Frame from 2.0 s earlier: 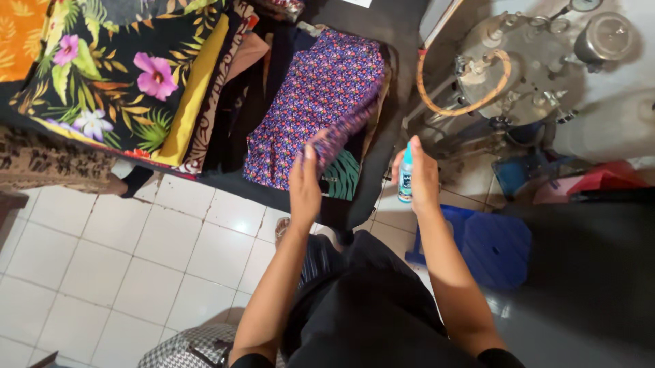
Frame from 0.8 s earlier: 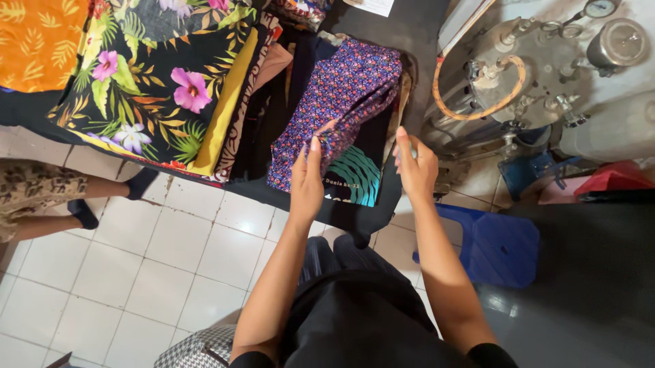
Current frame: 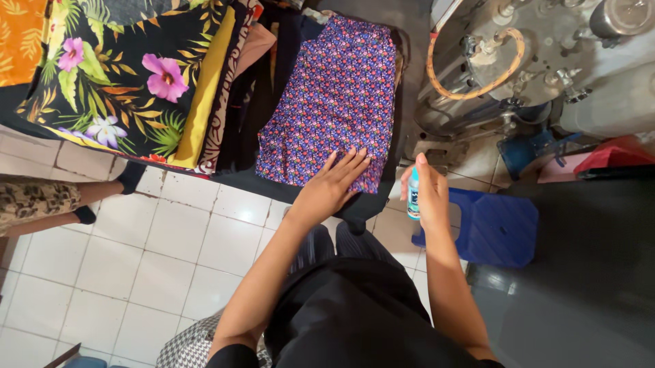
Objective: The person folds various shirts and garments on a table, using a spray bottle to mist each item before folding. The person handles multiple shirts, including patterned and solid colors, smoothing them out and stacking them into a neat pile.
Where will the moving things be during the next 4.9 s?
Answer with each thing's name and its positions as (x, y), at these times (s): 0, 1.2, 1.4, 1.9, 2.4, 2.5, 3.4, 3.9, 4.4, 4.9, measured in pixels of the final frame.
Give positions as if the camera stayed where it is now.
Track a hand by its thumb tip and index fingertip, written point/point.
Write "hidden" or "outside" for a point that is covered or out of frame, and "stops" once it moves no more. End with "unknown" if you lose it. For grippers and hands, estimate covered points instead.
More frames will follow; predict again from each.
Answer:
small spray bottle with turquoise cap: (413, 194) (379, 159) (389, 168) (393, 167) (427, 166) (432, 173) (394, 208) (390, 172) (430, 162) (418, 80)
purple small-flower print garment: (333, 104) (327, 77) (330, 91) (343, 105) (367, 112) (374, 116) (396, 119) (390, 113) (426, 82) (416, 22)
navy T-shirt with turquoise print: hidden (320, 109) (314, 87) (299, 32) (295, 64) (301, 63) (338, 102) (335, 101) (363, 86) (361, 19)
beige garment with red and yellow flowers: (234, 72) (234, 72) (234, 72) (234, 72) (234, 72) (234, 72) (234, 72) (234, 72) (285, 87) (294, 109)
left hand: (356, 192)/(369, 158) (303, 113)/(304, 100) (332, 144)/(338, 111) (321, 190)/(335, 185) (296, 151)/(300, 144) (305, 157)/(305, 144) (335, 191)/(347, 145) (342, 214)/(323, 157) (337, 195)/(340, 145) (320, 194)/(334, 166)
right hand: (424, 158)/(405, 180) (377, 116)/(365, 142) (403, 118)/(367, 130) (366, 140)/(364, 132) (398, 145)/(394, 133) (404, 154)/(401, 141) (380, 173)/(374, 170) (353, 169)/(364, 168) (391, 151)/(404, 138) (382, 70)/(394, 65)

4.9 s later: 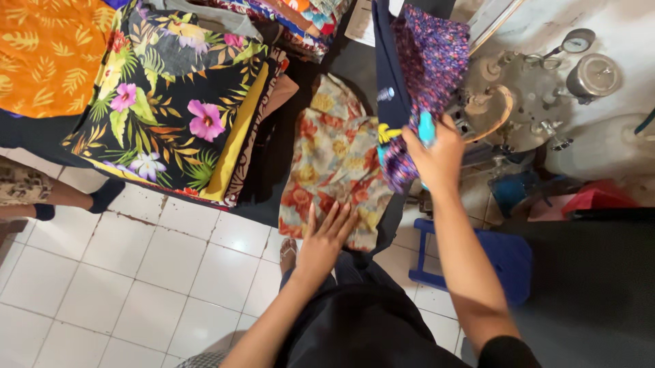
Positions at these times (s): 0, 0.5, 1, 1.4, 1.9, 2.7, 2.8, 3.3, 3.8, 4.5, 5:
small spray bottle with turquoise cap: (427, 132) (395, 118) (396, 74) (380, 68) stops
purple small-flower print garment: (427, 82) (382, 65) (385, 86) (375, 106) stops
navy T-shirt with turquoise print: (391, 87) (332, 96) (318, 127) (318, 127) (318, 127) (318, 127) (318, 127) (318, 127) (318, 127) (318, 127) hidden
beige garment with red and yellow flowers: (336, 166) (341, 183) (344, 186) (342, 180) (340, 189) (329, 240) (327, 247) (331, 252) (331, 261) (405, 102) (361, 148)
left hand: (338, 236)/(353, 210) (347, 226)/(334, 183) (321, 212)/(302, 182) (314, 209)/(287, 181) (316, 225)/(301, 219) (299, 287)/(296, 278) (300, 292)/(301, 276) (307, 299)/(299, 268) (308, 298)/(311, 289) (346, 72)/(359, 53) (318, 196)/(308, 175)
right hand: (407, 130)/(417, 125) (376, 91)/(390, 97) (377, 62)/(418, 29) (337, 79)/(353, 53) (361, 226)/(394, 216) (345, 289)/(354, 273) (345, 293)/(352, 276) (363, 273)/(369, 260) (357, 285)/(358, 273) (462, 91)/(461, 74) (376, 198)/(400, 185)

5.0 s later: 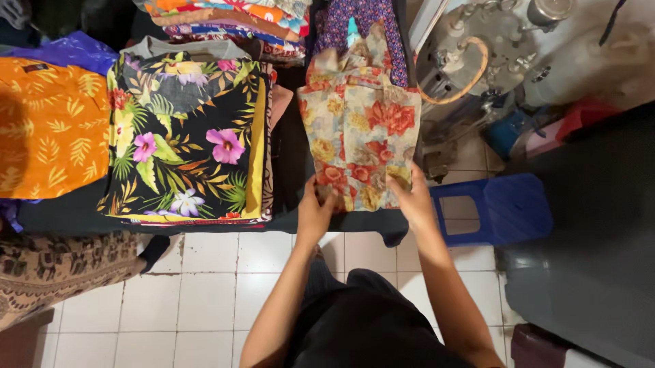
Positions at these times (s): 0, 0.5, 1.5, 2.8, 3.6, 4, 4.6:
beige garment with red and yellow flowers: (360, 133) (363, 155) (363, 155) (303, 52) (178, 117) (162, 119) (184, 123)
left hand: (333, 190)/(318, 174) (340, 181)/(316, 157) (312, 118)/(298, 97) (245, 11)/(255, 6) (134, 178)/(138, 155) (114, 193)/(88, 153) (173, 160)/(156, 120)
right hand: (388, 176)/(406, 157) (411, 166)/(428, 148) (403, 108)/(412, 86) (359, 24)/(354, 1) (216, 155)/(226, 137) (213, 171)/(247, 144) (181, 160)/(188, 121)

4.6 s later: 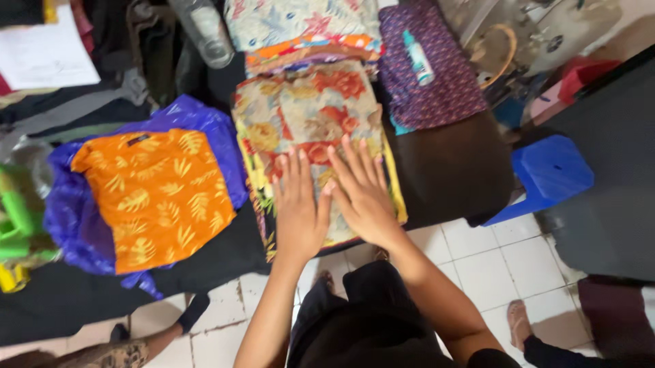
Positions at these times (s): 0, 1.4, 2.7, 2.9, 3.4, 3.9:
small spray bottle with turquoise cap: (418, 58) (473, 84) (369, 177) (377, 205) (346, 196) (410, 87)
left hand: (327, 187)/(300, 153) (502, 137)/(488, 96) (283, 222)/(262, 188) (286, 224)/(267, 192) (293, 231)/(268, 200) (393, 204)/(368, 168)
right hand: (331, 185)/(331, 148) (485, 63)/(446, 36) (358, 179)/(347, 152) (369, 205)/(355, 187) (348, 206)/(324, 186) (397, 93)/(404, 59)

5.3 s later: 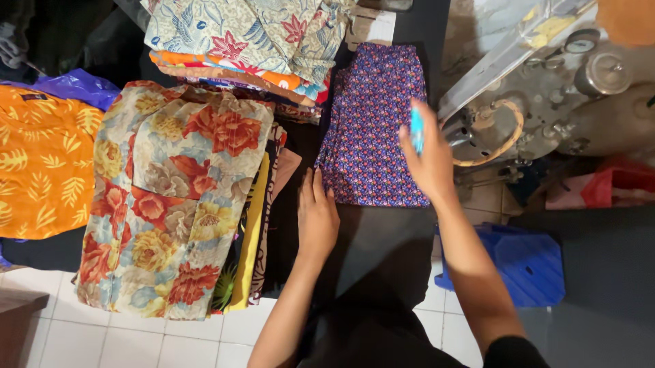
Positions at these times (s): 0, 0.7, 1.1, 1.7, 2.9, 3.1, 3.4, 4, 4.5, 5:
small spray bottle with turquoise cap: (418, 131) (365, 254) stops
purple small-flower print garment: (374, 125) (374, 125) (378, 128) (387, 164) (175, 191) (178, 191) (163, 198) stops
left hand: (331, 191)/(316, 170) (333, 196)/(320, 181) (340, 184)/(325, 178) (342, 196)/(344, 196) (80, 247)/(94, 251) (85, 245)/(86, 230) (115, 225)/(106, 182) (174, 212)/(145, 160) (238, 263)/(225, 211) (346, 187)/(313, 163)
right hand: (403, 131)/(417, 103) (369, 246)/(377, 225) (401, 197)/(419, 184) (434, 209)/(429, 195) (233, 268)/(235, 259) (221, 276)/(234, 263) (173, 249)/(171, 214) (184, 162)/(202, 124) (284, 207)/(292, 173) (402, 180)/(424, 173)

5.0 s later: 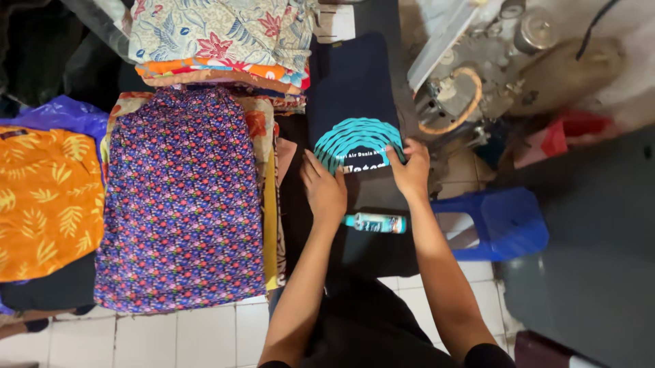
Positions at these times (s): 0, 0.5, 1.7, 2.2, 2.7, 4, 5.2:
small spray bottle with turquoise cap: (376, 223) (376, 223) (376, 223) (376, 223) (376, 223) (376, 223) (288, 243)
navy T-shirt with turquoise print: (353, 105) (363, 127) (168, 197) (169, 196) (161, 194) stops
left hand: (340, 165)/(305, 149) (335, 166)/(316, 151) (109, 266)/(104, 232) (111, 271)/(91, 233) (171, 222)/(141, 180) (156, 146)/(137, 113) (240, 231)/(211, 189)
right hand: (388, 150)/(406, 140) (411, 148)/(406, 133) (245, 244)/(246, 235) (245, 253)/(252, 240) (167, 222)/(169, 181) (200, 145)/(208, 112) (294, 216)/(284, 171)

